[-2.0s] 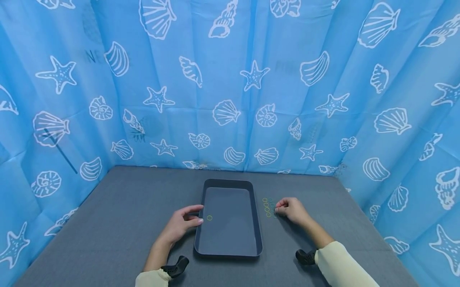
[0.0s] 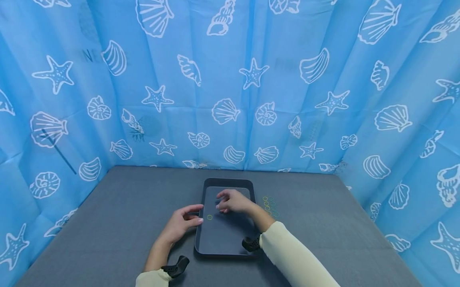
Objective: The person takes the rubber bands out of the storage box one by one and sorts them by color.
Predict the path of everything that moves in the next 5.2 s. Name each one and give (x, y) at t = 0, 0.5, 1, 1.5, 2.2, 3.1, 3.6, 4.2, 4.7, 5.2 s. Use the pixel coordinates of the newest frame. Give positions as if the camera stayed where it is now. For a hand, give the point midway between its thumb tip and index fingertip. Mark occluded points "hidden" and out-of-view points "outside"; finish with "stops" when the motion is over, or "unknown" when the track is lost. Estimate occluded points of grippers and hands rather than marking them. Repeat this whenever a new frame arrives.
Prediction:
yellow rubber band: (210, 217) (210, 217) (209, 218) (210, 218) (212, 219) (233, 211) (249, 210) (259, 211) (266, 216) (270, 219)
right hand: (221, 202) (213, 211) (212, 215) (214, 217) (216, 217) (237, 210) (253, 208) (264, 209) (270, 214) (274, 218)

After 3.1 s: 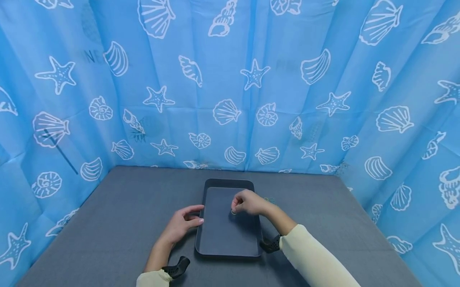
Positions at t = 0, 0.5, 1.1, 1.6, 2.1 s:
yellow rubber band: (234, 212) (249, 210) (260, 211) (266, 217) (271, 220)
right hand: (237, 211) (253, 209) (265, 209) (271, 215) (275, 219)

